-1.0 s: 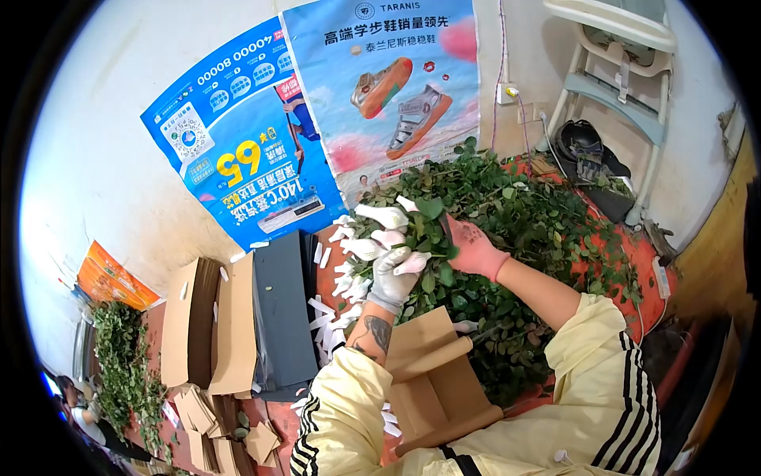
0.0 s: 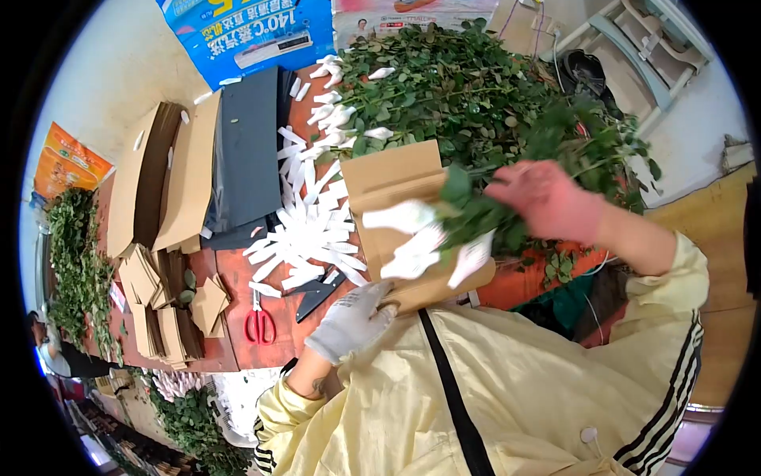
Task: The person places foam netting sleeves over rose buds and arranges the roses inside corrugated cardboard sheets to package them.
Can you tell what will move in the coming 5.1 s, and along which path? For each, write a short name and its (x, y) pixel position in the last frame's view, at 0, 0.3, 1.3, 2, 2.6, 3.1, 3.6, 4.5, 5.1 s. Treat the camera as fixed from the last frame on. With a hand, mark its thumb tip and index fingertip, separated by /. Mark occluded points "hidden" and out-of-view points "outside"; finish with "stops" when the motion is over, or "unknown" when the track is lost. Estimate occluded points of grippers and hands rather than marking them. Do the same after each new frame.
bunch of roses with foam-netted buds: (466, 221) (410, 241) (417, 250) (429, 250) (414, 257) (428, 243) (431, 247) (415, 246) (414, 243)
single rose with foam-netted bud: hidden hidden hidden hidden (410, 263) (517, 140) (463, 180) (406, 215) (406, 215)
left hand: (393, 308)/(388, 286) (357, 318)/(353, 292) (377, 270)/(376, 254) (407, 278)/(405, 264) (387, 254)/(388, 249) (380, 264)/(388, 242) (407, 230)/(414, 213) (365, 288)/(364, 271) (381, 280)/(379, 263)
right hand: (521, 211)/(490, 186) (456, 251)/(436, 219) (461, 244)/(444, 224) (440, 229)/(433, 216) (447, 258)/(427, 241) (548, 160)/(531, 123) (504, 186)/(482, 154) (442, 225)/(433, 203) (433, 266)/(419, 262)

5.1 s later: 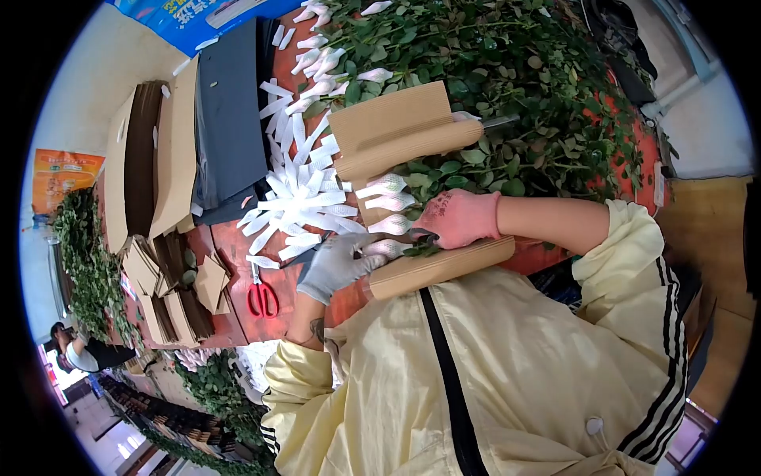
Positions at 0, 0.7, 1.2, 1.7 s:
bunch of roses with foam-netted buds: (419, 209) (426, 204) (450, 185) (460, 185)
single rose with foam-netted bud: (407, 248) (426, 240) (487, 238) hidden
left hand: (380, 255)/(378, 233) (385, 230)/(398, 216) (418, 226)/(427, 188) (424, 225)/(429, 187)
right hand: (440, 238)/(424, 231) (461, 235)/(434, 224) (527, 240)/(505, 207) unknown

